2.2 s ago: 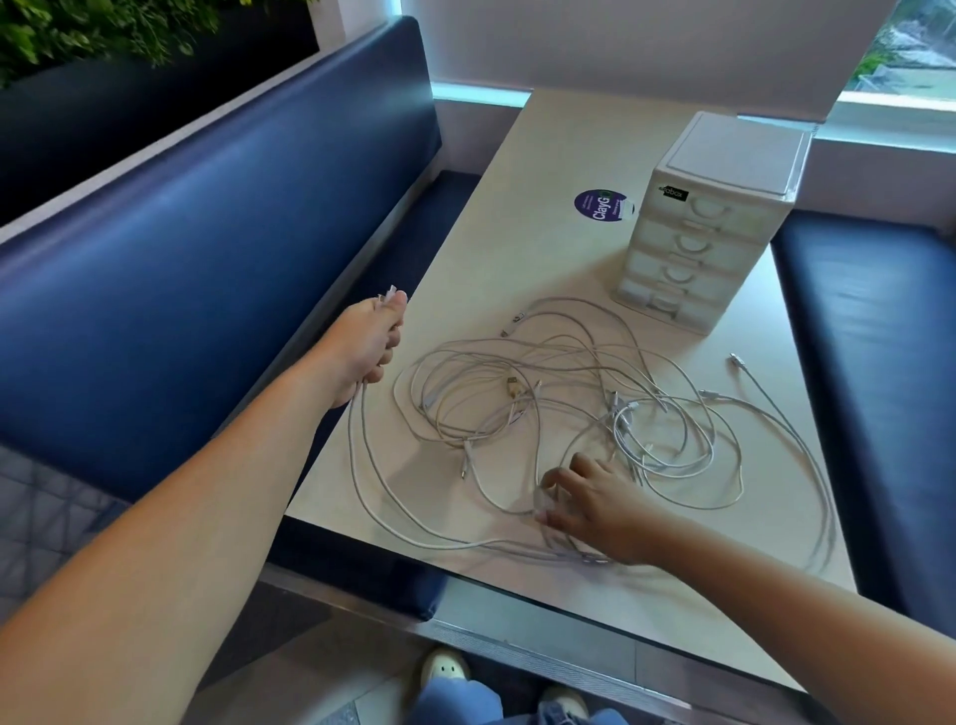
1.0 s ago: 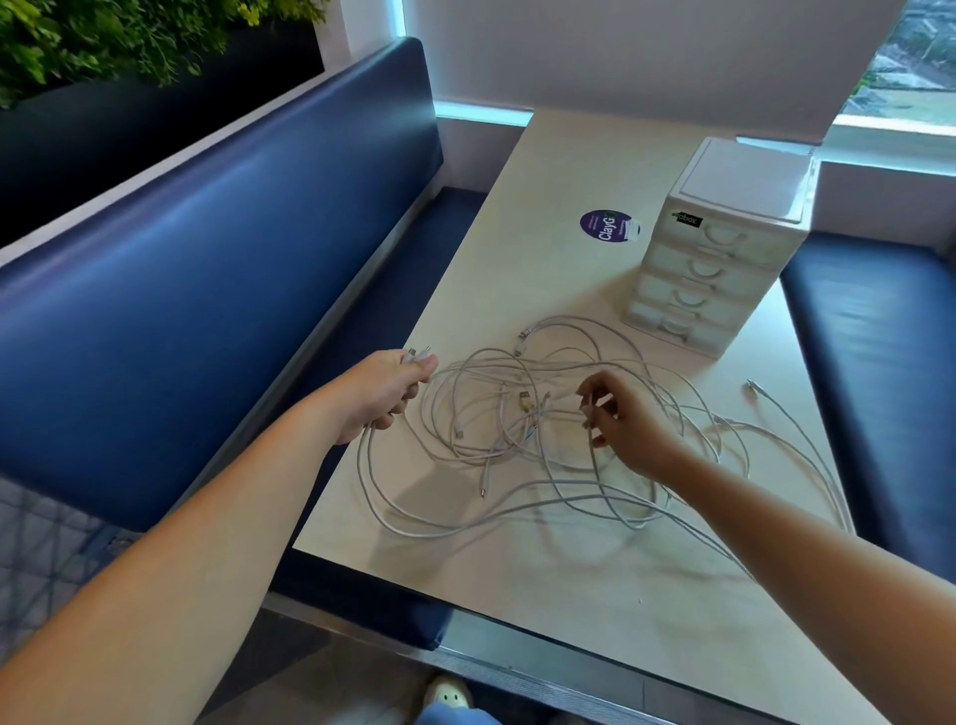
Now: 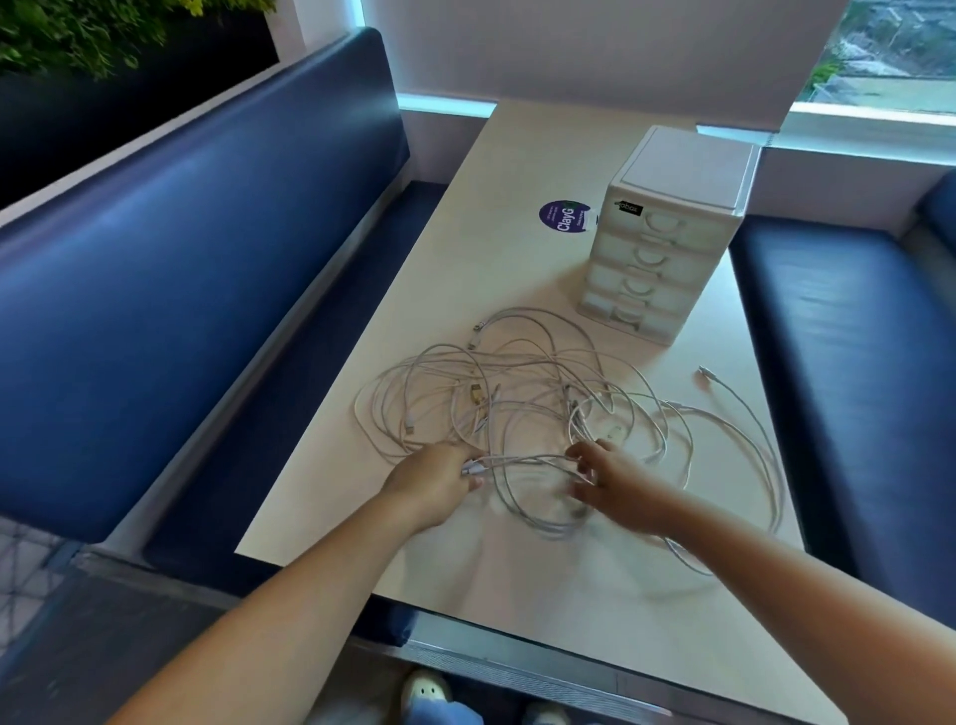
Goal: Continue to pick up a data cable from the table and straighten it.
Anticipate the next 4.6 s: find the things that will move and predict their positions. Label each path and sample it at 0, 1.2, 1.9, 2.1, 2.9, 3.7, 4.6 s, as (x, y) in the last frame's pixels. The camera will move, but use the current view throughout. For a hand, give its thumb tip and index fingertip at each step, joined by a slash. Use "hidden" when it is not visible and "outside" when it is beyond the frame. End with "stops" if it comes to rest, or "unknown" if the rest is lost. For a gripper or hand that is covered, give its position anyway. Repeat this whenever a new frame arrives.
bunch of white data cables: (545, 462) (596, 547) (519, 524) (521, 518) (516, 514) (519, 497) (508, 498)
white data cable: (538, 523) (535, 417) (592, 221) (588, 219) (574, 362) (546, 370) (510, 306)
left hand: (482, 473)/(485, 450) (504, 503)/(483, 483) (448, 325)/(418, 364) (444, 309)/(413, 338) (492, 315)/(469, 331) (501, 282)/(494, 277) (437, 286)/(448, 278)
right hand: (569, 486)/(565, 456) (573, 430)/(552, 418) (675, 111)/(652, 103) (641, 89)/(629, 83) (511, 271)/(522, 261) (511, 316)/(502, 317) (546, 387)/(540, 381)

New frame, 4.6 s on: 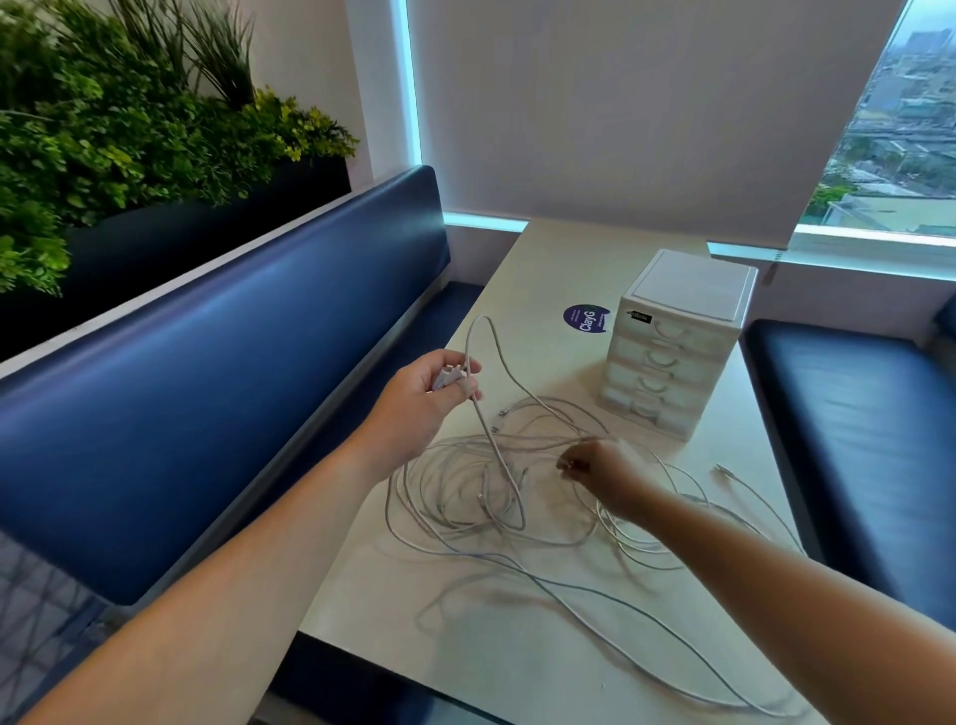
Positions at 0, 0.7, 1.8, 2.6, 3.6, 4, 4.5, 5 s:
bunch of white data cables: (523, 571) (518, 588) (529, 589) (534, 586) (498, 572) (478, 564) (458, 557) (479, 561)
white data cable: (530, 396) (521, 399) (577, 349) (542, 536) (493, 514) (475, 508) (462, 508) (486, 524)
left hand: (470, 377)/(478, 371) (432, 397)/(430, 401) (500, 368)/(510, 388) (499, 372)/(518, 381) (479, 397)/(488, 366) (468, 402)/(498, 397) (451, 380)/(479, 384) (471, 377)/(496, 392)
right hand: (563, 472)/(557, 466) (666, 280)/(650, 281) (592, 370)/(566, 337) (561, 391)/(543, 408) (488, 400)/(480, 401) (477, 382)/(472, 383) (459, 400)/(458, 378) (471, 426)/(493, 348)

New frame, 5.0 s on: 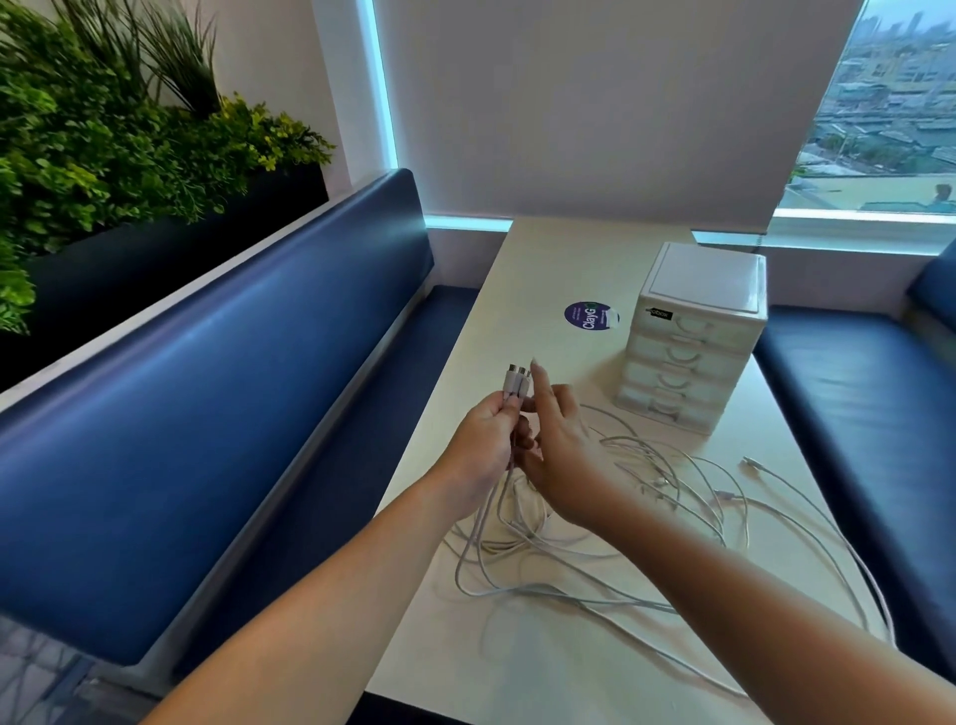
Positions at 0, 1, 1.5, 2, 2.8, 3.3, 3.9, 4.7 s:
bunch of white data cables: (545, 592) (647, 556) (635, 549) (667, 596) (651, 584) (626, 581) (691, 612) (690, 607)
white data cable: (545, 550) (588, 469) (600, 487) (685, 474) (617, 413) (599, 419) (742, 493) (714, 470)
left hand: (512, 393)/(540, 407) (466, 277)/(498, 299) (331, 284)/(369, 304) (688, 477)/(691, 498) (485, 365)/(452, 409) (400, 349)/(372, 392) (695, 446)/(677, 444) (640, 432)/(636, 456)
right hand: (513, 444)/(531, 360) (585, 479)/(579, 507) (681, 532)/(708, 563) (680, 484)/(696, 516) (735, 441)/(751, 459) (756, 456)/(787, 486) (741, 449)/(792, 479) (814, 474)/(786, 512)

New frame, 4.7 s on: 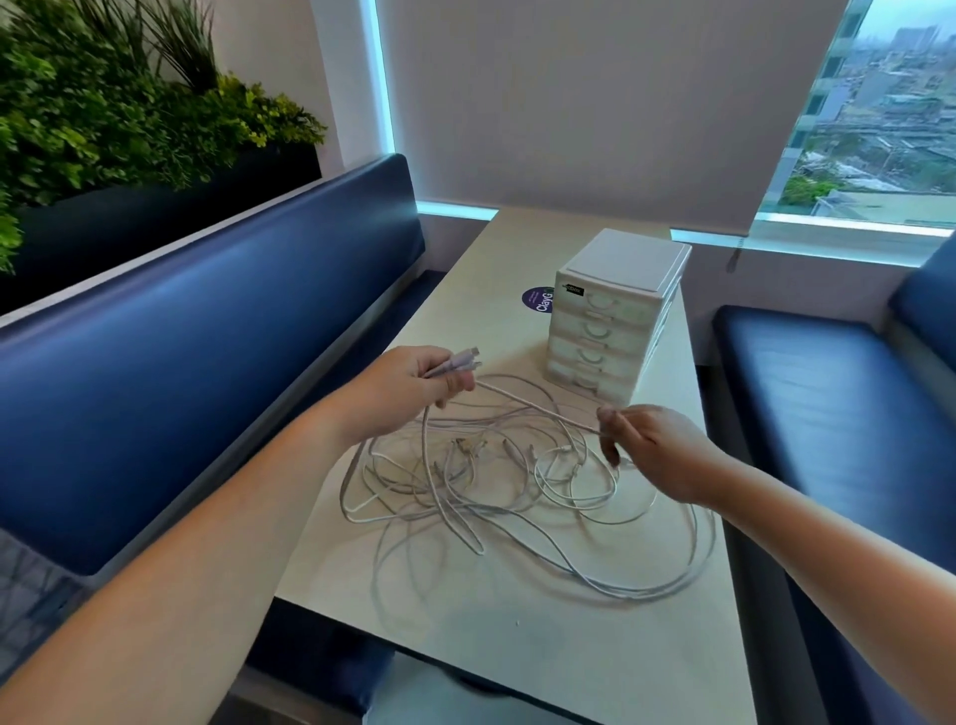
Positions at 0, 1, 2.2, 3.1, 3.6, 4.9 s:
bunch of white data cables: (493, 516) (319, 458) (460, 456) (485, 475) (494, 485) (451, 500)
left hand: (472, 369)/(471, 391) (269, 244)/(243, 289) (384, 393)/(369, 424) (376, 389)/(370, 425) (383, 401)/(377, 436) (405, 449)/(386, 474)
right hand: (607, 411)/(616, 457) (311, 492)/(336, 494) (524, 510)/(554, 526) (699, 467)/(659, 444) (678, 460)/(673, 463) (453, 560)/(479, 474)

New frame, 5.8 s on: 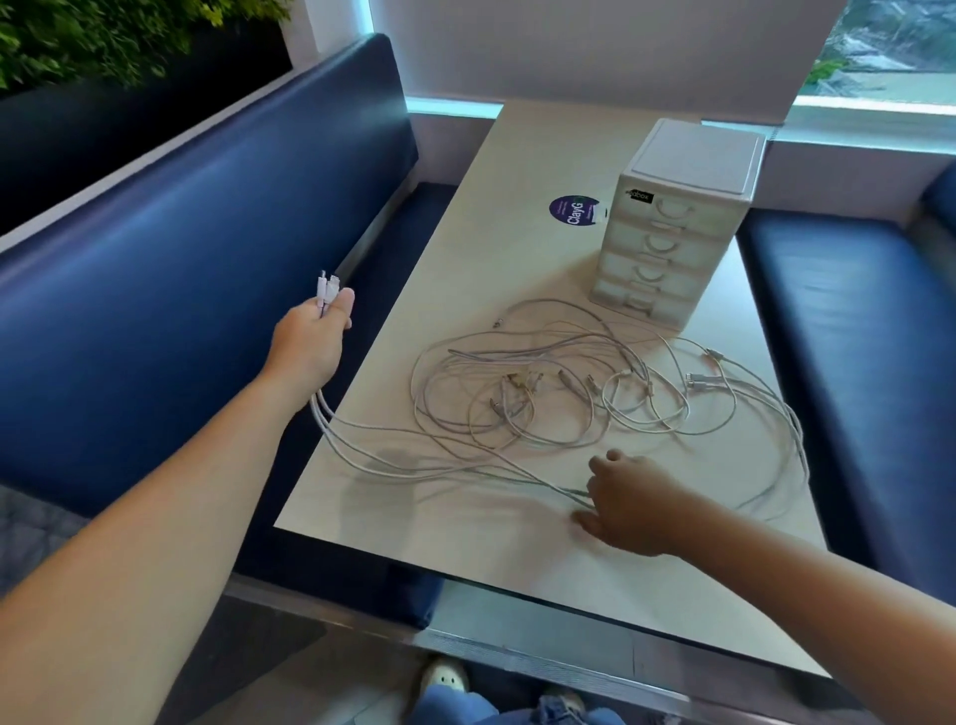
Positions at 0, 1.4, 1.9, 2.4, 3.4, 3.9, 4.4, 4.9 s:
bunch of white data cables: (508, 475) (451, 507) (452, 506) (489, 506) (498, 505) stops
white data cable: (575, 441) (575, 441) (575, 441) (548, 444) (549, 380) (551, 347) (608, 322) (619, 311)
left hand: (345, 288)/(347, 329) (309, 256)/(320, 294) (341, 264)/(335, 298) (367, 273)/(354, 319) (392, 305)/(381, 347) (397, 298)/(379, 343) (398, 276)/(375, 325) (397, 262)/(378, 308)
right hand: (569, 509)/(596, 494) (501, 510)/(474, 510) (502, 512)/(479, 514) (520, 443)/(525, 426) (552, 373)/(531, 360) (567, 339)/(539, 324) (583, 267)/(575, 258) (578, 231)/(576, 229)

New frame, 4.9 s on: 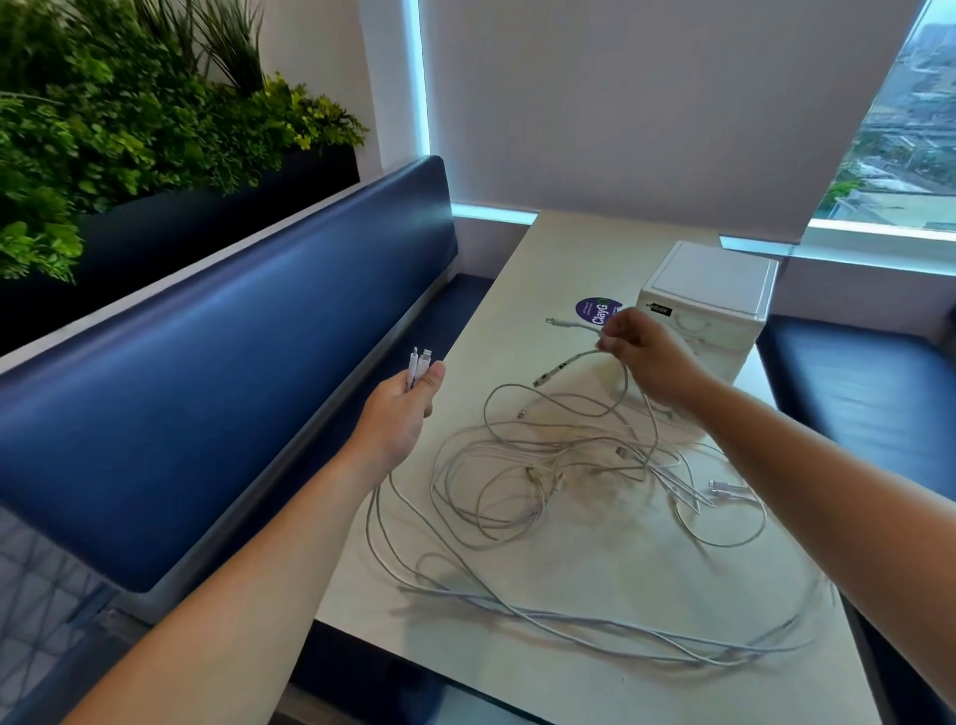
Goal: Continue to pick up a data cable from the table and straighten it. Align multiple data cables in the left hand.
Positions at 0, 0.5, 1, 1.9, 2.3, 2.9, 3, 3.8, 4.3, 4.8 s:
bunch of white data cables: (515, 611) (515, 611) (505, 607) (497, 532) (478, 526) (526, 555) (529, 552) (541, 552) (569, 558) (576, 556)
white data cable: (642, 411) (582, 452) (539, 508) (463, 436) (460, 439) (516, 393) (522, 391) (553, 335) (588, 361) (566, 348)
left hand: (438, 359)/(417, 400) (439, 347)/(445, 376) (452, 340)/(469, 364) (326, 284)/(356, 309) (234, 266)/(267, 294) (513, 382)/(489, 415) (499, 366)/(471, 401) (366, 315)/(378, 342) (563, 365)/(572, 365) (455, 275)/(461, 314)
right hand: (603, 341)/(601, 339) (546, 351)/(548, 329) (452, 415)/(464, 391) (479, 439)/(492, 470) (530, 451)/(549, 476) (513, 405)/(534, 424) (535, 394)/(555, 417) (663, 383)/(683, 416) (584, 350)/(607, 390) (635, 383)/(658, 418)

